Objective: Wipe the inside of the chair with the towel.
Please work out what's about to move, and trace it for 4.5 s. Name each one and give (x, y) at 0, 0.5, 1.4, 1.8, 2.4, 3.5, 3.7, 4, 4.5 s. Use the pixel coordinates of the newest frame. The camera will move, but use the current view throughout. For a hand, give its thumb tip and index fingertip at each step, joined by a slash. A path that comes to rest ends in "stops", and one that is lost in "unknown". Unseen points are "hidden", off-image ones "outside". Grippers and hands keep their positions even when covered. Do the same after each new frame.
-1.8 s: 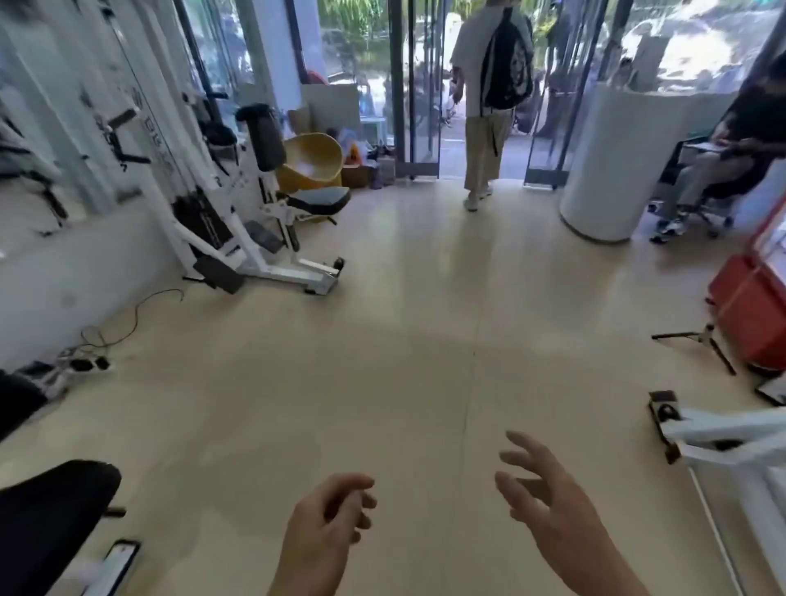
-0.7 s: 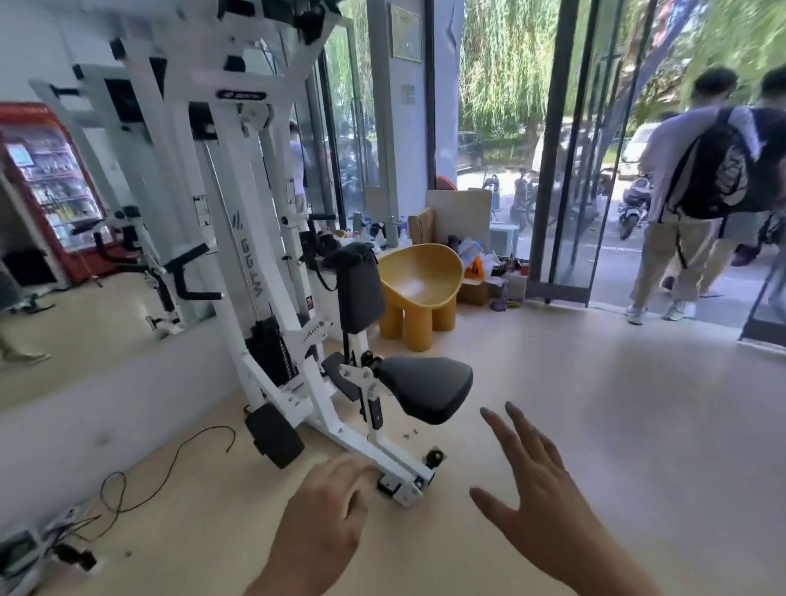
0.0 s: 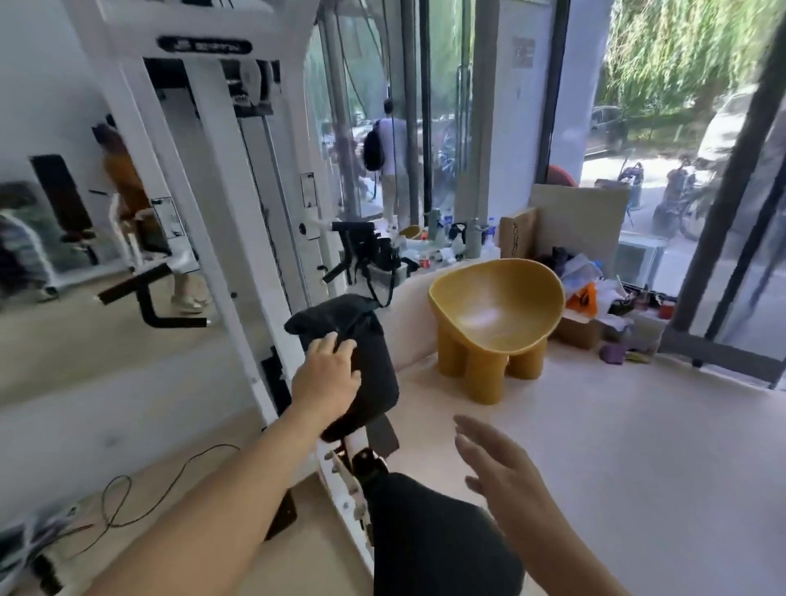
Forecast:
dark gray and green towel: (335, 318) (433, 321) (606, 272) (608, 258) (574, 257) (535, 332) (531, 334) (541, 322) (543, 328)
left hand: (359, 366)/(351, 335) (416, 270)/(430, 270) (557, 283)/(561, 278) (597, 243)/(601, 241) (570, 250)/(567, 247) (517, 321)/(517, 326) (510, 328)/(506, 321) (546, 318)/(540, 316) (540, 338)/(524, 336)
right hand: (456, 431)/(451, 412) (478, 287)/(465, 286) (641, 233)/(635, 219) (602, 226)/(599, 218) (590, 239)/(590, 241) (546, 318)/(536, 319) (546, 316)/(532, 311) (543, 310)/(536, 306) (538, 314)/(535, 308)

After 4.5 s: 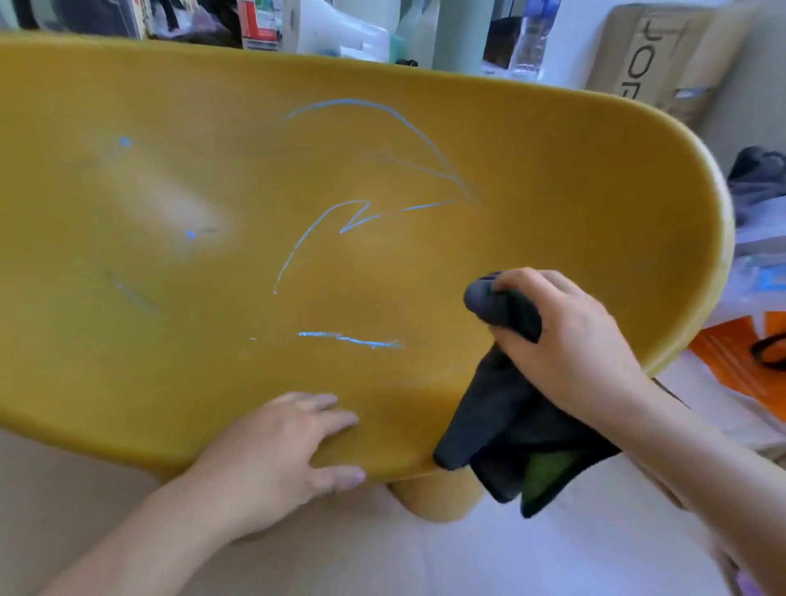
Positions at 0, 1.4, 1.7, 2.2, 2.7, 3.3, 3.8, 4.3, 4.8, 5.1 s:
dark gray and green towel: (516, 406) (304, 475) (514, 381) (504, 352) (431, 355) (278, 423) (287, 420) (261, 421) (257, 418) (373, 321)
left hand: (384, 486)/(373, 406) (269, 443)/(262, 444) (275, 480)/(280, 420) (277, 456)/(281, 432) (266, 433)/(268, 429) (237, 425)/(226, 445) (223, 406)/(231, 396) (212, 398)/(232, 368) (212, 404)/(222, 389) (211, 419)/(226, 428)
right hand: (497, 329)/(493, 291) (242, 413)/(274, 418) (490, 347)/(506, 332) (486, 317)/(493, 308) (411, 326)/(414, 318) (237, 402)/(230, 376) (234, 398)/(239, 386) (198, 396)/(201, 390) (217, 389)/(194, 371) (359, 297)/(361, 292)

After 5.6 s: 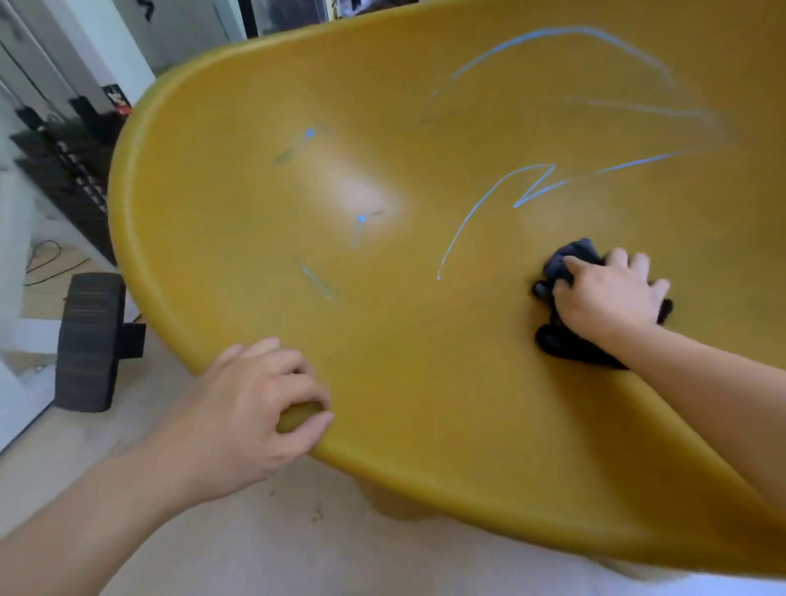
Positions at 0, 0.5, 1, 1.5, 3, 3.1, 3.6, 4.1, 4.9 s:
dark gray and green towel: (580, 313) (325, 457) (388, 295) (433, 375) (459, 427) (543, 395) (501, 351) (439, 326) (428, 339)
left hand: (334, 417)/(327, 418) (280, 395)/(294, 347) (261, 234)/(269, 260) (354, 365)/(368, 329) (282, 372)/(281, 382) (281, 371)/(269, 385) (262, 373)/(248, 385) (276, 374)/(258, 375) (182, 280)/(199, 264)
right hand: (565, 276)/(573, 271) (298, 409)/(272, 410) (436, 121)/(429, 107) (568, 202)/(524, 183) (394, 365)/(385, 333) (473, 325)/(478, 294) (465, 299)/(474, 291) (401, 281)/(415, 264) (395, 296)/(411, 286)

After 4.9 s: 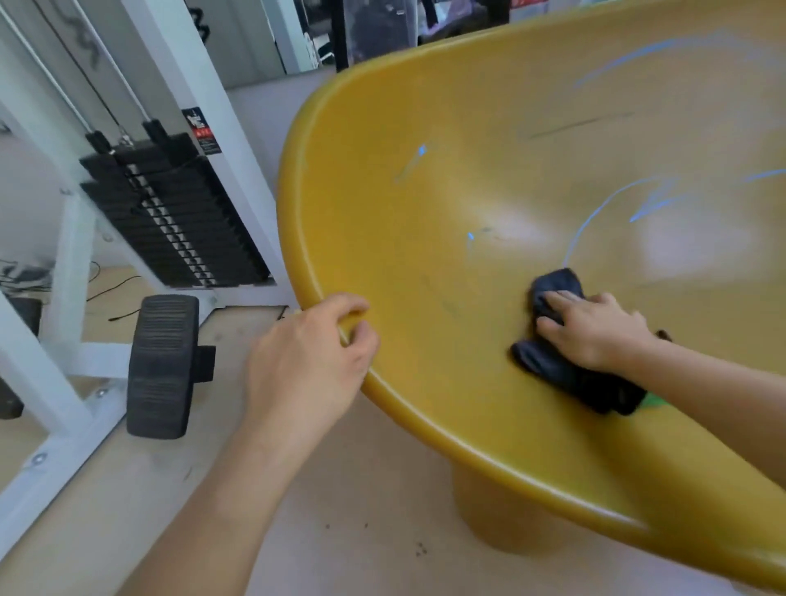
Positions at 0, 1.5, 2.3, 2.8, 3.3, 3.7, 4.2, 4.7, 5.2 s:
dark gray and green towel: (577, 362) (566, 427) (743, 290) (612, 385) (502, 326) (496, 316) (494, 293) (449, 290) (352, 271)
left hand: (371, 309)/(374, 290) (466, 371)/(482, 323) (582, 420)/(573, 400) (509, 358)/(504, 354) (391, 325)/(379, 340) (331, 273)/(335, 290) (316, 261)/(305, 288) (319, 184)/(349, 155) (302, 128)/(313, 98)
right hand: (540, 318)/(544, 306) (606, 417)/(651, 427) (739, 294)/(716, 276) (582, 353)/(553, 359) (456, 266)/(464, 249) (462, 251)/(467, 238) (459, 227)/(463, 245) (417, 220)/(423, 229) (318, 187)/(308, 187)

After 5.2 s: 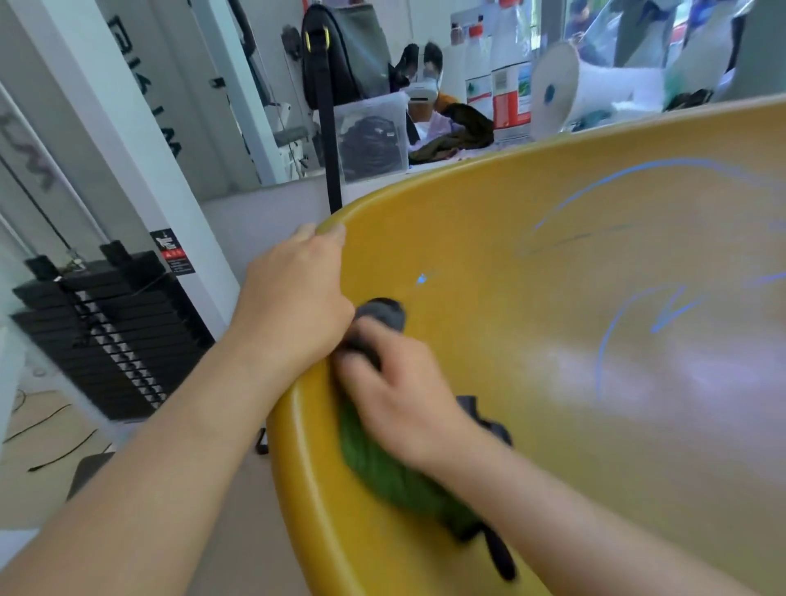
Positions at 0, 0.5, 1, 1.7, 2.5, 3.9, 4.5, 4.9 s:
dark gray and green towel: (405, 461) (406, 446) (525, 497) (564, 430) (555, 408) (674, 438) (601, 410) (502, 405)
left hand: (323, 276)/(334, 238) (305, 283)/(327, 222) (428, 350)/(452, 305) (484, 370)/(525, 321) (510, 334)/(535, 332) (589, 373)/(585, 368) (534, 271)/(518, 290) (377, 246)/(393, 213)
right hand: (349, 347)/(332, 345) (327, 348)/(329, 362) (446, 386)/(433, 376) (599, 392)/(534, 330) (590, 269)/(563, 265) (639, 253)/(638, 237) (629, 235)/(642, 233) (415, 384)/(427, 328)

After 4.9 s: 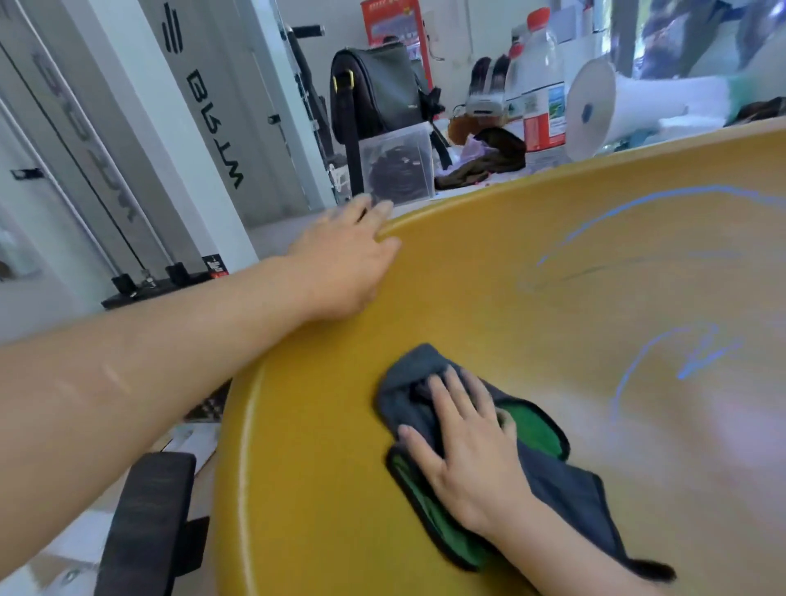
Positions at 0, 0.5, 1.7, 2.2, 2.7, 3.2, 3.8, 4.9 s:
dark gray and green towel: (491, 455) (517, 364) (516, 353) (538, 347) (560, 347) (547, 326) (546, 415) outside
left hand: (372, 282)/(394, 248) (359, 251)/(376, 233) (396, 223)/(398, 227) (443, 197)/(448, 194) (458, 190)/(455, 183) (462, 197)/(458, 193) (495, 265)/(489, 192) (549, 372)/(553, 340)
right hand: (397, 425)/(424, 364) (444, 279)/(456, 244) (513, 241)/(525, 228) (551, 240)/(561, 219) (574, 233)/(583, 206) (536, 222)/(555, 197) (477, 354)/(468, 323) outside

